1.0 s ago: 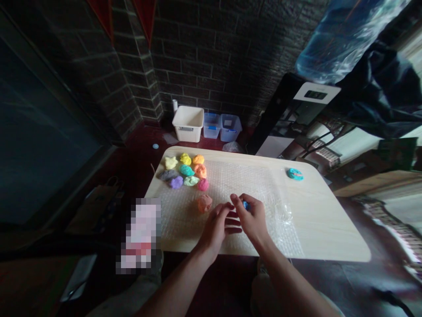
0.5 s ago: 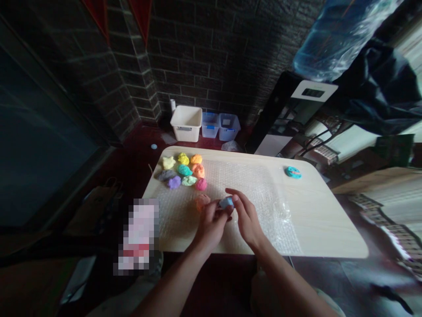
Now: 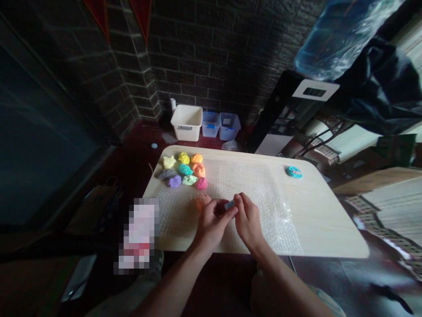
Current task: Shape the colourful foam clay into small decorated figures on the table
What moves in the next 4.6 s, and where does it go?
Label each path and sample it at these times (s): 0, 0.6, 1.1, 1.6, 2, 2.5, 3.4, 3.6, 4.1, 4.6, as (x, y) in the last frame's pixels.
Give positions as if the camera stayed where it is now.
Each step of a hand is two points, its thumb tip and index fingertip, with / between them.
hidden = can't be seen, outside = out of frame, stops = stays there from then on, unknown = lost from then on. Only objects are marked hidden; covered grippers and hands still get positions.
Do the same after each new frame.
light blue foam clay lump: (229, 205) (236, 211) (226, 205) (243, 205) (247, 205) (216, 216) (216, 204) (222, 201) (225, 207) (227, 206)
left hand: (237, 208)/(232, 206) (238, 209)/(237, 209) (236, 210)/(235, 206) (234, 210)/(234, 208) (227, 201)/(232, 208) unknown
right hand: (237, 194)/(236, 210) (233, 191)/(232, 204) (231, 198)/(225, 196) (233, 194)/(237, 211) (235, 193)/(237, 210) (226, 219)/(214, 201) (222, 211)/(222, 200) (222, 207)/(223, 196) (221, 212)/(219, 192) (222, 209)/(220, 197)

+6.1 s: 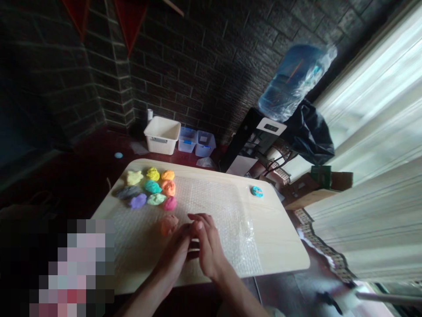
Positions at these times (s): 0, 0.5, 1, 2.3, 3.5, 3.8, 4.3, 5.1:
light blue foam clay lump: (206, 226) (193, 225) (195, 233) (195, 221) (176, 241) (184, 243) (196, 246) (169, 260)
left hand: (197, 225)/(199, 231) (193, 226)/(190, 219) (198, 226)/(199, 233) (198, 227)/(196, 222) (178, 214)/(188, 221) (189, 214)/(187, 242) (203, 217)/(196, 241) (177, 231)/(179, 249)
right hand: (200, 223)/(188, 223) (190, 225)/(192, 228) (198, 216)/(197, 241) (203, 216)/(197, 211) (176, 252)/(167, 227) (208, 237)/(197, 225) (231, 244)/(223, 236) (216, 272)/(212, 256)

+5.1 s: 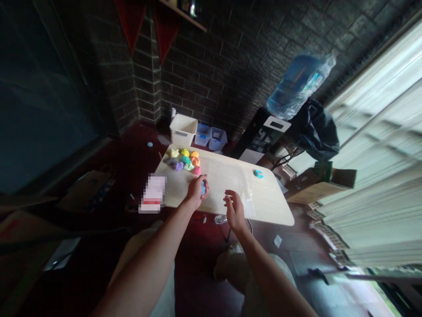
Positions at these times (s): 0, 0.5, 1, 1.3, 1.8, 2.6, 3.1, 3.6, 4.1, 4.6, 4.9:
light blue foam clay lump: (203, 188) (213, 192) (222, 195) (226, 198) (235, 188) (234, 170) (234, 176) (233, 182) (229, 174) (225, 174) (223, 175)
left hand: (207, 176)/(208, 184) (212, 176)/(213, 181) (226, 190)/(225, 189) (228, 188)/(227, 194) (237, 175)/(237, 186) (237, 170)/(236, 169) (234, 174)/(235, 173) (236, 175)/(237, 175) (226, 169)/(229, 174) (218, 167)/(219, 172) (219, 169)/(222, 174)
right hand: (227, 196)/(225, 193) (224, 195)/(223, 192) (234, 191)/(230, 188) (244, 195)/(239, 192) (245, 185)/(238, 183) (236, 173)/(233, 171) (233, 179)/(229, 180) (237, 178)/(230, 183) (232, 169)/(227, 183) (221, 164)/(214, 175) (223, 167)/(219, 175)

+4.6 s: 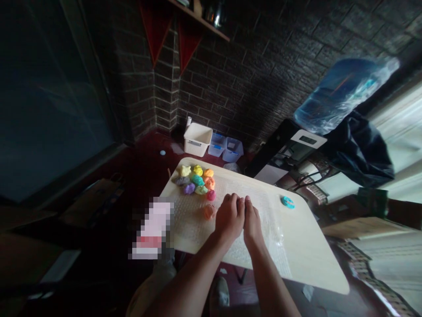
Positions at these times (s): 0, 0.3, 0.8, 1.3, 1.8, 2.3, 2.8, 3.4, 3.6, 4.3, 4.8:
light blue foam clay lump: (250, 210) (246, 209) (241, 208) (247, 203) (238, 199) (235, 201) (240, 205) (246, 210) (250, 214) (251, 204) (240, 200)
left hand: (240, 199)/(242, 206) (241, 199)/(244, 207) (237, 198)/(240, 206) (247, 200)/(243, 202) (237, 197)/(238, 191) (236, 195)/(237, 193) (236, 194)/(231, 207) (238, 193)/(252, 205) (234, 196)/(252, 211) (249, 203)/(248, 208) (248, 204)/(243, 200)
right hand: (246, 196)/(235, 209) (247, 197)/(240, 207) (246, 202)/(244, 214) (257, 200)/(247, 207) (237, 206)/(237, 206) (249, 204)/(247, 200) (249, 203)/(244, 202) (242, 206)/(238, 198) (244, 203)/(240, 210) (260, 199)/(251, 197) (247, 198)/(243, 199)

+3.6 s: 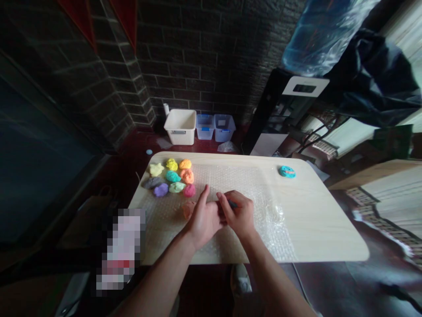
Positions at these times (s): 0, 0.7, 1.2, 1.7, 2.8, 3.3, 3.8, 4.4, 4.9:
light blue foam clay lump: (232, 205) (231, 193) (217, 191) (224, 194) (212, 194) (211, 194) (221, 206) (215, 203) (210, 200)
left hand: (210, 188)/(235, 200) (227, 193)/(230, 197) (227, 194)/(223, 189) (226, 196)/(227, 195) (215, 190)/(217, 194) (210, 191)/(217, 190) (227, 201)/(231, 205) (222, 196)/(225, 205) (202, 183)/(212, 192)
right hand: (221, 194)/(220, 202) (240, 184)/(229, 184) (224, 186)/(221, 188) (227, 184)/(225, 194) (218, 193)/(216, 191) (218, 193)/(214, 189) (232, 194)/(229, 201) (232, 190)/(227, 190) (215, 203)/(211, 194)

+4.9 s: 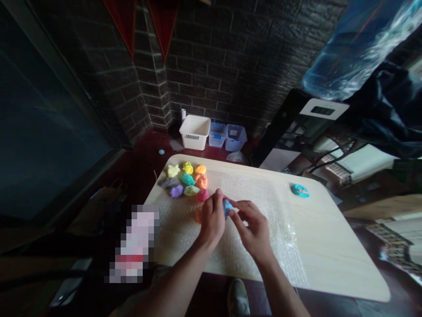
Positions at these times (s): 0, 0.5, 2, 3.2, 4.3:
left hand: (220, 190)/(227, 200) (227, 192)/(233, 208) (230, 197)/(232, 208) (221, 192)/(227, 201) (225, 194)/(231, 190)
right hand: (232, 212)/(228, 202) (231, 213)/(232, 212) (235, 211)/(233, 213) (239, 209)/(241, 209) (250, 201)/(248, 202)

